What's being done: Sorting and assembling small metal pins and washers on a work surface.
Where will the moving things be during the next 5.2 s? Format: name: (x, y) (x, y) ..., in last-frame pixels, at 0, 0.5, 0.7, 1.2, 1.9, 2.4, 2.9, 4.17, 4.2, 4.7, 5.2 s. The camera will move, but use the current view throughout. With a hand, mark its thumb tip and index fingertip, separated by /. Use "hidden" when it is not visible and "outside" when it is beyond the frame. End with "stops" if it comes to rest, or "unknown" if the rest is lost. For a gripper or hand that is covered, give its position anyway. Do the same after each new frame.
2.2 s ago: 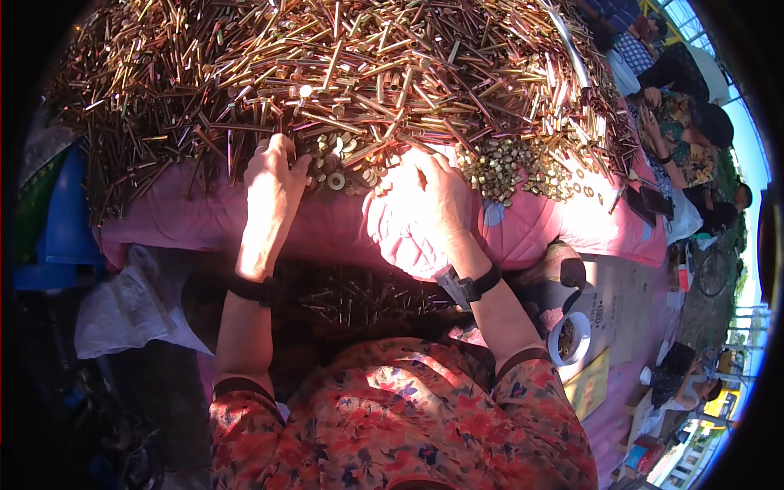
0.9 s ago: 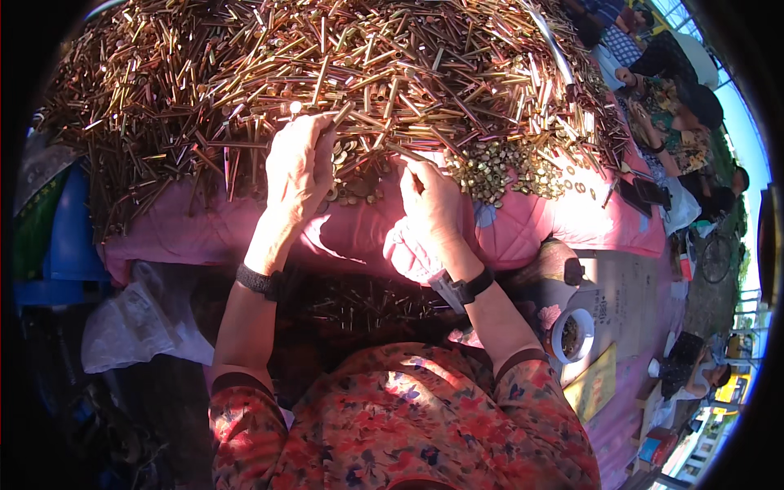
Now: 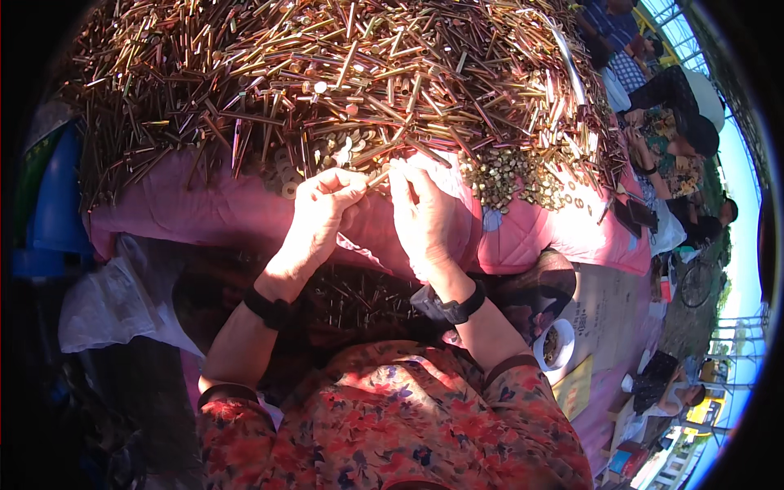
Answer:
brass-coloured metal pin: (377, 180) (342, 156) (341, 157) (361, 195) (380, 173) (395, 194) (408, 184) (384, 173) (387, 173) (387, 168) (393, 161)
left hand: (362, 185)/(364, 188) (326, 163)/(325, 167) (335, 168)/(333, 171) (353, 173)/(361, 184) (359, 176)/(359, 175) (378, 185)/(385, 187) (388, 174)/(405, 175) (372, 172)/(382, 164) (373, 172)/(382, 164) (372, 172)/(383, 163) (377, 164)/(386, 178)
right hand: (399, 178)/(398, 167) (391, 159)/(383, 144) (403, 166)/(394, 150) (387, 203)/(380, 187) (418, 158)/(413, 155) (412, 172)/(405, 178) (425, 163)/(416, 174) (421, 144)/(416, 150) (416, 149)/(411, 155) (399, 155)/(399, 154) (468, 150)/(458, 145)

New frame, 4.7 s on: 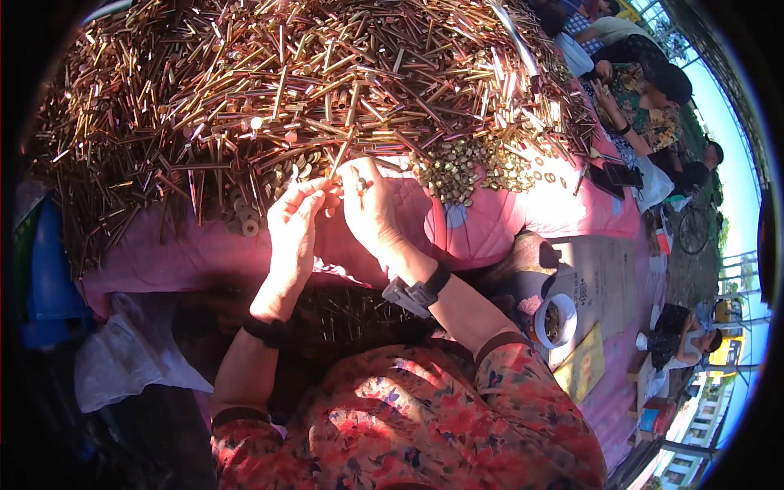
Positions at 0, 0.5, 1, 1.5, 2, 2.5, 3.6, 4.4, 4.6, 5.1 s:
brass-coloured metal pin: (336, 187) (338, 181) (322, 181) (333, 205) (334, 215) (333, 221) (334, 226) (334, 233) (340, 241) hidden
small brass nut: hidden hidden hidden (347, 198) (349, 210) (347, 217) (350, 221) (349, 229) (350, 239) hidden
left hand: (320, 196)/(330, 184) (322, 188)/(334, 199) (304, 193)/(305, 198) (310, 212)/(310, 215) (315, 219)/(312, 226) (312, 223)/(305, 232) (314, 228)/(313, 234) (317, 232)/(313, 237) (323, 239)/(320, 246) (275, 163)/(277, 154)
right hand: (345, 172)/(346, 171) (408, 154)/(402, 150) (357, 211)/(355, 204) (352, 199)/(349, 192) (355, 212)/(354, 208) (353, 222)/(352, 214) (353, 228)/(348, 189) (352, 228)/(358, 170) (350, 227)/(352, 177) (338, 220)/(336, 207)

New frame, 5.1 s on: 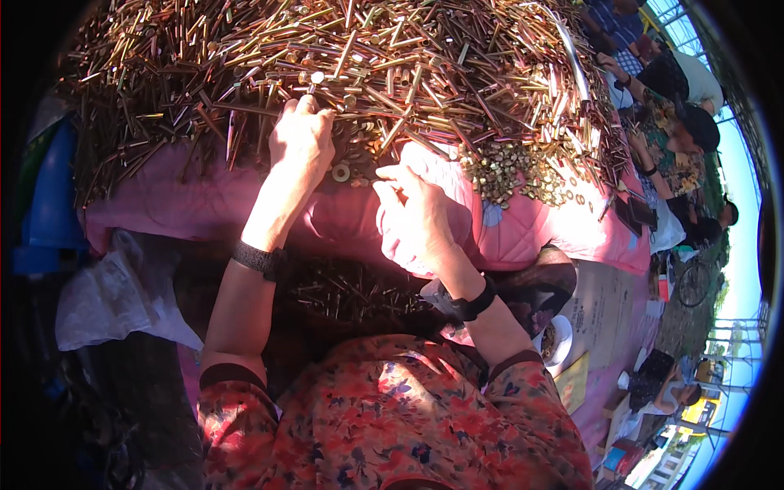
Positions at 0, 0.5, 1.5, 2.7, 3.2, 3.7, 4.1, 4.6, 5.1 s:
brass-coloured metal pin: hidden hidden (352, 168) (381, 172) (379, 197) (393, 173) (391, 174) (394, 178) (393, 194)
small brass nut: hidden hidden hidden hidden hidden hidden (454, 164) (409, 172) (407, 191)
left hand: (324, 123)/(328, 114) (308, 119)/(305, 117) (336, 171)/(339, 188) (339, 172)/(335, 177) (378, 167)/(387, 178) (378, 176)/(376, 183) (376, 175)/(374, 183) (379, 177)/(379, 185) (378, 192)/(376, 197)
right hand: (379, 193)/(380, 180) (361, 187)/(358, 174) (371, 162)/(381, 158) (430, 181)/(418, 166) (401, 184)/(400, 183) (465, 160)/(467, 158) (453, 163)/(457, 157) (417, 173)/(418, 163) (413, 184)/(413, 189)

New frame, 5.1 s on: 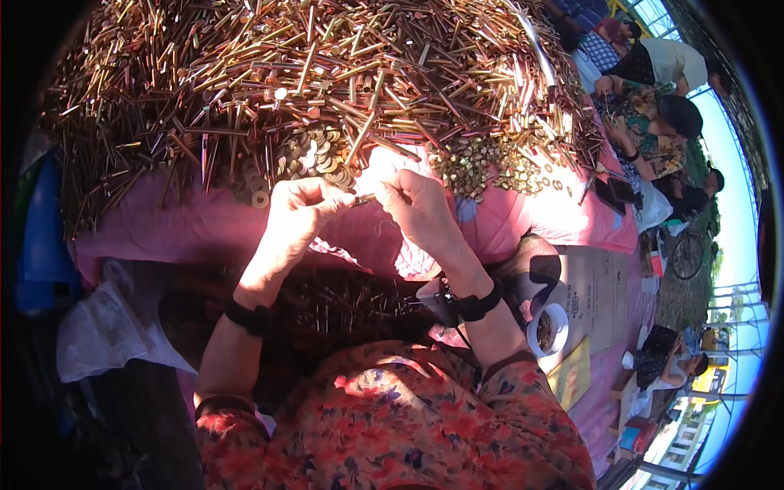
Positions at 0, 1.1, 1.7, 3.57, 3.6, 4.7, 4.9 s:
brass-coloured metal pin: (363, 200) (351, 211) (352, 212) (351, 216) (350, 216) (352, 219) (352, 222)
small brass nut: (376, 196) (364, 207) (365, 210) (365, 214) (363, 214) (363, 216) (360, 220)
left hand: (348, 199)/(346, 205) (335, 208)/(332, 217) (338, 208)/(333, 221) (335, 212)/(333, 221) (334, 212)/(331, 222) (334, 216)/(332, 223) (340, 220)/(338, 227)
right hand: (381, 188)/(382, 193) (370, 210)/(374, 206) (369, 215)/(371, 214) (367, 215)/(373, 168) (366, 217)/(374, 167) (372, 218)/(379, 170) (369, 216)/(377, 162)

